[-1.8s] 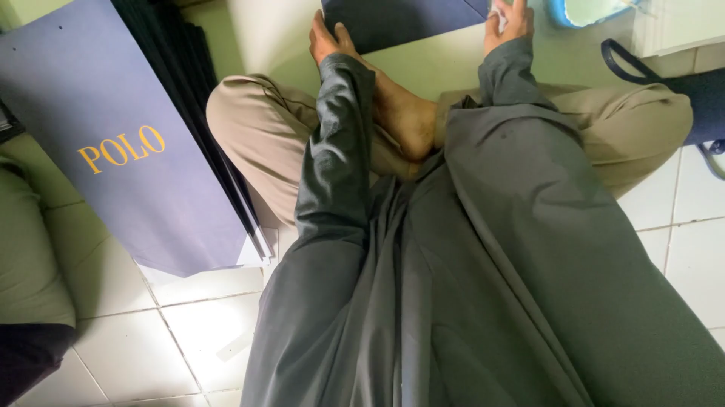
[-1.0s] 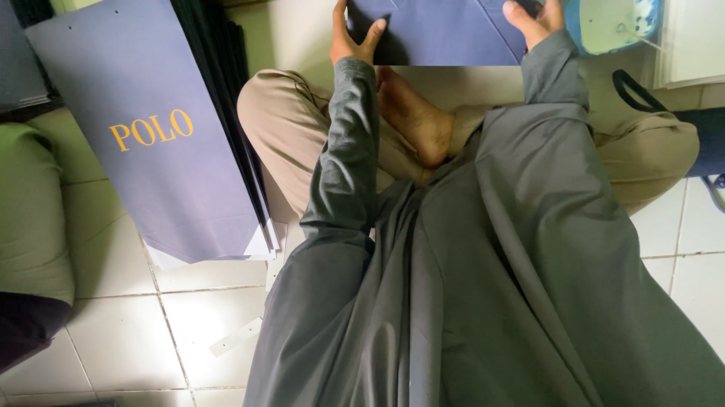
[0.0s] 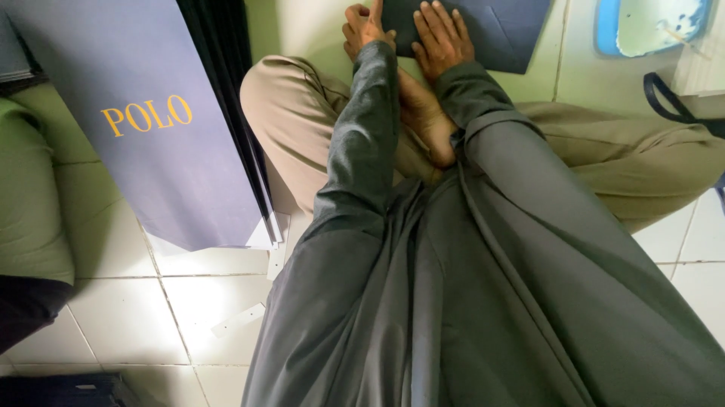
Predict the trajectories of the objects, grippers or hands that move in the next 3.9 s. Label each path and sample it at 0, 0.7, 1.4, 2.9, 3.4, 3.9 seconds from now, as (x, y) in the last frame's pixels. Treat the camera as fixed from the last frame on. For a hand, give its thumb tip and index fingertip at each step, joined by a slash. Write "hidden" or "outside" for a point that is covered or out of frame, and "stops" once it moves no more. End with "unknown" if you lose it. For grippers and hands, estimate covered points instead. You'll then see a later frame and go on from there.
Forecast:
navy POLO paper bag with folded bottom: (473, 32) (466, 25) (462, 23) outside outside outside
left hand: (389, 30)/(382, 1) (377, 8)/(352, 12) (372, 24)/outside outside outside outside
right hand: (413, 39)/(416, 11) (401, 52)/(395, 16) (389, 54)/(381, 26) outside unknown

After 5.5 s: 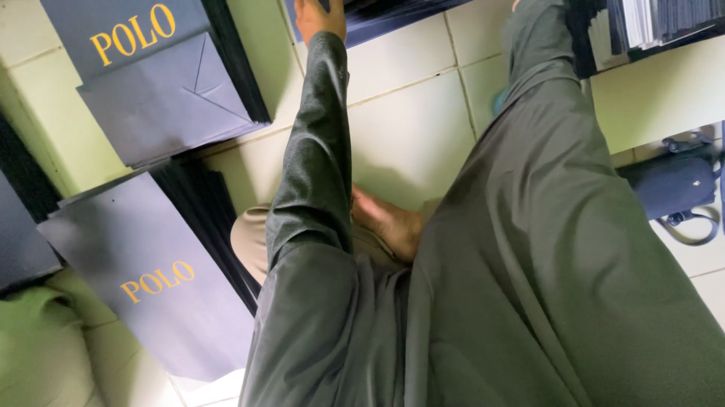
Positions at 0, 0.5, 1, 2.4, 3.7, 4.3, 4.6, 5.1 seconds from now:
navy paper bag with cream inner flaps: (391, 11) (396, 10) (408, 7) (389, 57) (402, 61) (406, 71) (413, 83) (420, 98)
left hand: outside (321, 14)/(308, 2) (379, 24)/(348, 25) (359, 59)/(309, 29) (328, 87)/(325, 37) (325, 88)/(325, 48) (334, 74)/(319, 50) (320, 76)/(320, 53)

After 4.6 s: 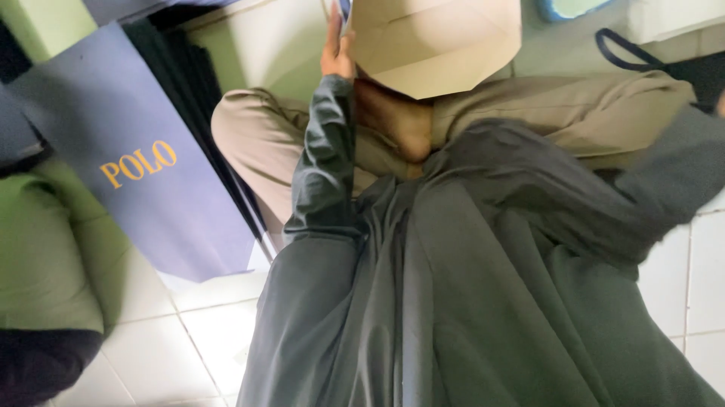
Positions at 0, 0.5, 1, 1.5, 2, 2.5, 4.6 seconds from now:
navy paper bag with cream inner flaps: (434, 43) (441, 59) (437, 66) (440, 55) (441, 58) (440, 62) (446, 45)
white cardboard base insert: hidden (464, 20) (434, 32) (433, 33) (431, 39) (427, 46) (447, 19)
thin wooden glue applicator stick: outside outside outside outside hidden hidden (615, 28)
left hand: (349, 33)/(335, 6) (334, 34)/(335, 10) (349, 41)/(347, 10) (366, 40)/(356, 9) (364, 41)/(356, 14) (363, 43)/(357, 26) (424, 78)/(426, 52)

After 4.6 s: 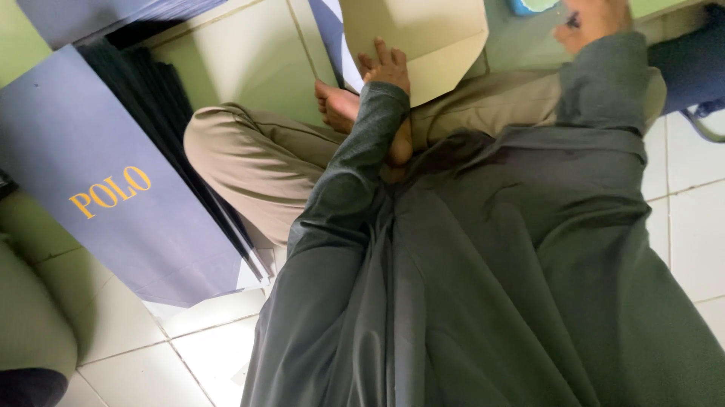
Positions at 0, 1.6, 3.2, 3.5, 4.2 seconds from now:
left hand: (394, 76)/(393, 49) (388, 68)/(389, 39) (395, 70)/(396, 42) (398, 69)/(397, 42) (406, 62)/(400, 52)

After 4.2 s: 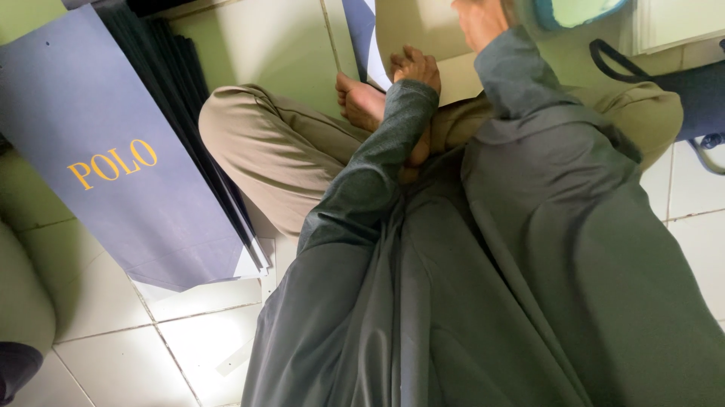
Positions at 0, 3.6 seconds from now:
left hand: (426, 70)/(420, 60) (424, 68)/(409, 49)
right hand: (479, 19)/(466, 26) (409, 38)/(400, 34)

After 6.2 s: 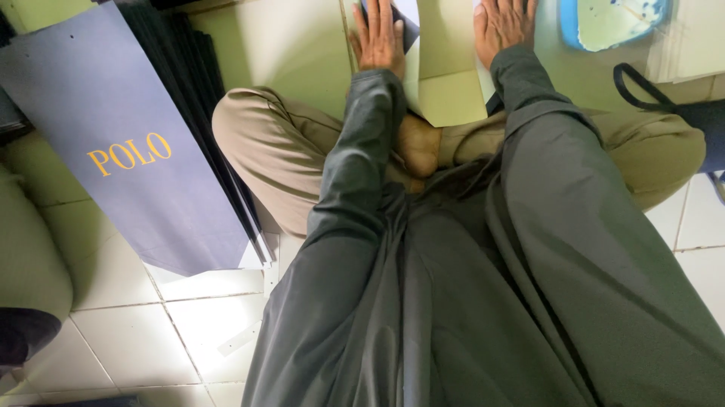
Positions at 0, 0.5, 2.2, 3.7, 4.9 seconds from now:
navy paper bag with cream inner flaps: (446, 54) (446, 63) (445, 48) (444, 43) (443, 25)
thin wooden glue applicator stick: (637, 16) (637, 16) (637, 16) (637, 16) (654, 11)
left hand: (400, 24)/outside (414, 29)/(389, 1) (437, 64)/(404, 27) (416, 20)/outside (404, 5)/outside

